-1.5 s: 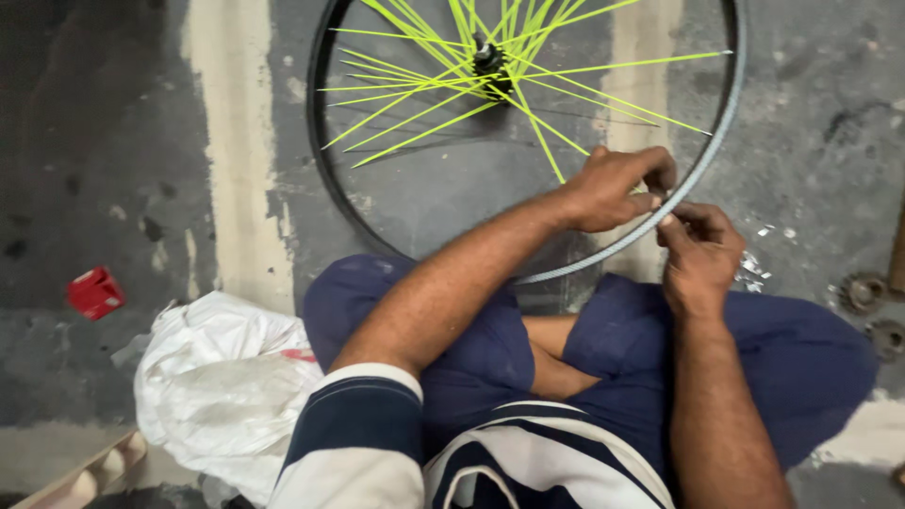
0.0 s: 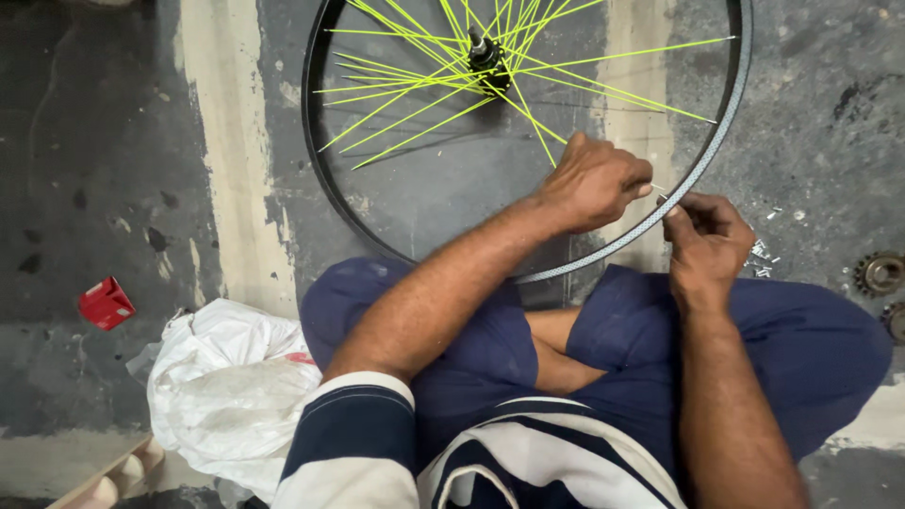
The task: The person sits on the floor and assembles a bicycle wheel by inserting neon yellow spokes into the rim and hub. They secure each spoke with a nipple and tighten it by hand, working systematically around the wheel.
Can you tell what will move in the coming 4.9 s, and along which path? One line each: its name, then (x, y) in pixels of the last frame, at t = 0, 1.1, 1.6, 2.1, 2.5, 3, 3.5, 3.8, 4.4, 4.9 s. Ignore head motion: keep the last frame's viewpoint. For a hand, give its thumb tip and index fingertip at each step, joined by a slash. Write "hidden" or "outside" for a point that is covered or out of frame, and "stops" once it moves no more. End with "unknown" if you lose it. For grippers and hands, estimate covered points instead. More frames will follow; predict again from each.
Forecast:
bicycle wheel with black rim and neon yellow spokes: (520, 71) (515, 62) (517, 62) (537, 48) (551, 58) (555, 50) (569, 63) (560, 72) stops
left hand: (646, 192)/(636, 189) (631, 189)/(652, 192) (644, 192)/(657, 188) (671, 193)/(671, 176) (682, 196)/(682, 189) (680, 197)/(682, 184) outside (322, 69)/(312, 63) (314, 66)/(306, 51) (309, 39)/(306, 24)
right hand: (666, 206)/(676, 201) (664, 198)/(683, 178) (667, 196)/(681, 181) (679, 193)/(689, 190) (691, 202)/(698, 206) (687, 200)/(692, 207) (688, 203)/(693, 206) (681, 199)/(682, 202) (680, 188)/(678, 197) (683, 195)/(694, 192)

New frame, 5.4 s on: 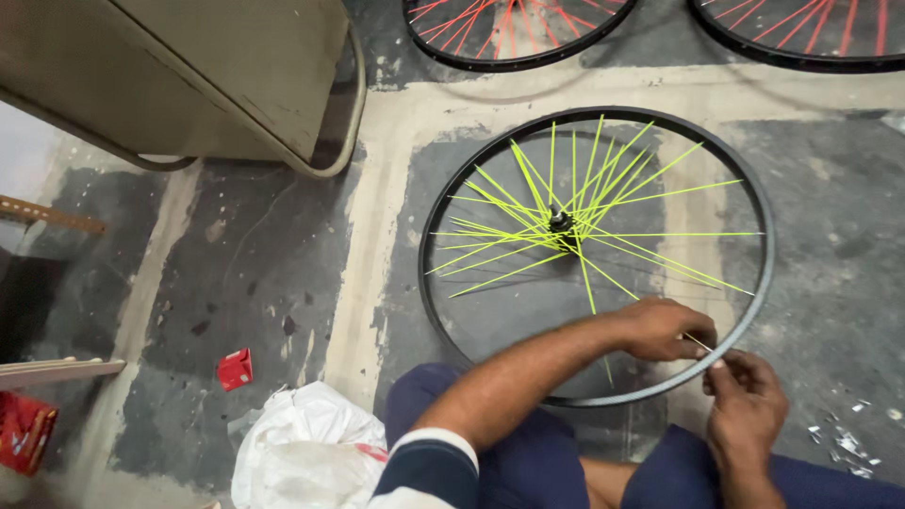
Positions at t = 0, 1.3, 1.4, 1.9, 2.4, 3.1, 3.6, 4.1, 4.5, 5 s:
left hand: (701, 358)/(711, 343) (697, 351)/(696, 345) (693, 354)/(696, 345) (701, 349)/(702, 340) (702, 347)/(699, 344) (702, 349)/(700, 346) (698, 352)/(698, 345) (704, 348)/(698, 347) (694, 328)/(679, 289) (644, 360)/(642, 354)

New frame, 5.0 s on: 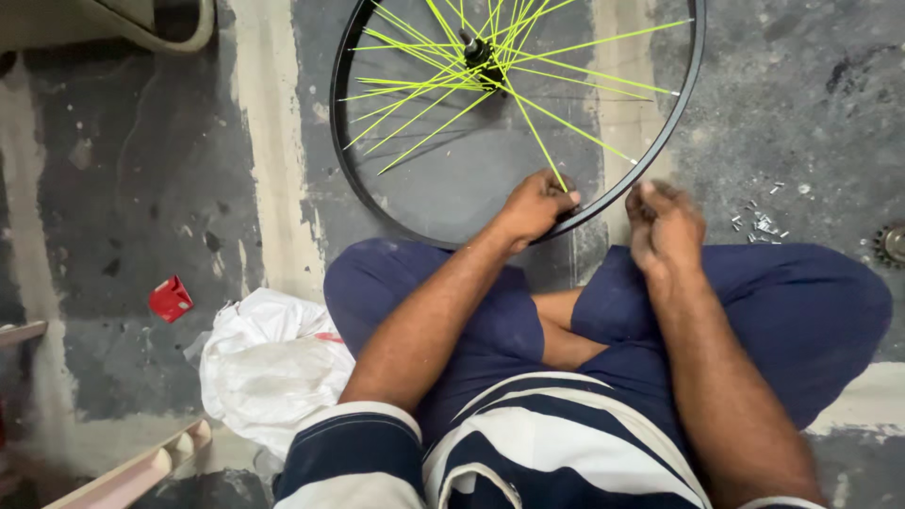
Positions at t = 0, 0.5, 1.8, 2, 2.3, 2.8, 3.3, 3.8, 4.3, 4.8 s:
bicycle wheel with black rim and neon yellow spokes: (513, 71) (494, 79) stops
left hand: (577, 198)/(574, 193) (600, 179)/(592, 168) (601, 179)/(593, 164) (603, 179)/(594, 163) (604, 180)/(595, 165) (604, 178)/(595, 164) (606, 180)/(596, 163) (609, 176)/(588, 159) (605, 167)/(580, 157) (611, 170)/(603, 166)
right hand: (645, 194)/(652, 187) (650, 196)/(652, 196) (620, 201)/(629, 196) (619, 205)/(623, 194) (615, 196)/(635, 189) (611, 195)/(628, 192) (612, 193)/(630, 187) (608, 194)/(620, 185) (611, 195)/(619, 184) (628, 184)/(642, 177)

